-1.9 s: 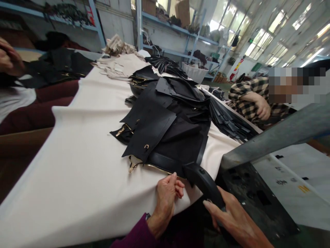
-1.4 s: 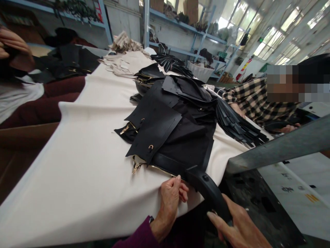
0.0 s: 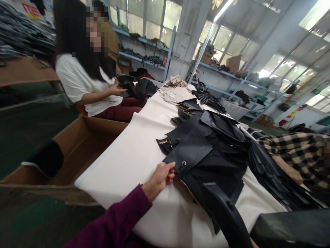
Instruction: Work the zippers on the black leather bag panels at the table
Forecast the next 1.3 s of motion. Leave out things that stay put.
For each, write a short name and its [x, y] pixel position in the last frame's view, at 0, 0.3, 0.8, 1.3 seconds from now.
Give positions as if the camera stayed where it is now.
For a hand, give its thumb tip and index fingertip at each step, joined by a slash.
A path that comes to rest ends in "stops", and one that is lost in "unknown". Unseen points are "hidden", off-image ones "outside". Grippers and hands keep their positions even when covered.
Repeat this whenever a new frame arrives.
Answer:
left hand: [177, 162]/[172, 168] [180, 163]/[178, 177] [180, 168]/[175, 185] [181, 173]/[176, 188]

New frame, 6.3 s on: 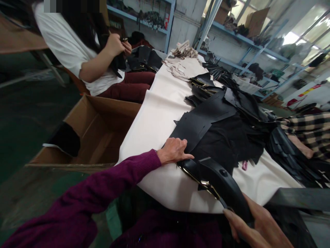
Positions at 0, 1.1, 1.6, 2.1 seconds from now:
black curved handheld tool: [227, 183] hidden hidden [286, 202]
black leather bag panel with gold zipper: [209, 152] [214, 153] [218, 156] [207, 161]
left hand: [191, 151]/[183, 148] [192, 149]/[186, 154] [207, 152]/[203, 154] [233, 167]/[229, 163]

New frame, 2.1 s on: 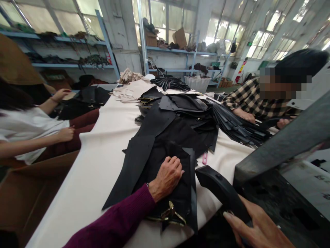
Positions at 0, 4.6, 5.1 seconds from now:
black curved handheld tool: [222, 190] hidden [198, 210]
black leather bag panel with gold zipper: [157, 180] [147, 213] [144, 214]
left hand: [184, 172]/[181, 169] [121, 199]/[122, 185] [125, 201]/[122, 193]

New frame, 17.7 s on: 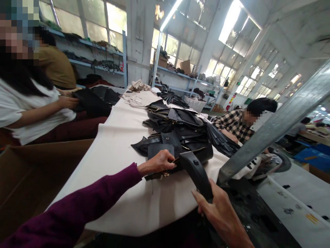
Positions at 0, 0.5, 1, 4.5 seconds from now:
black curved handheld tool: [197, 173] [195, 167] [194, 161] [177, 168]
black leather bag panel with gold zipper: [176, 156] [169, 160] [168, 168] [158, 167]
left hand: [175, 166]/[172, 170] [165, 162]/[166, 163] [161, 177]/[164, 175] [152, 145]/[151, 149]

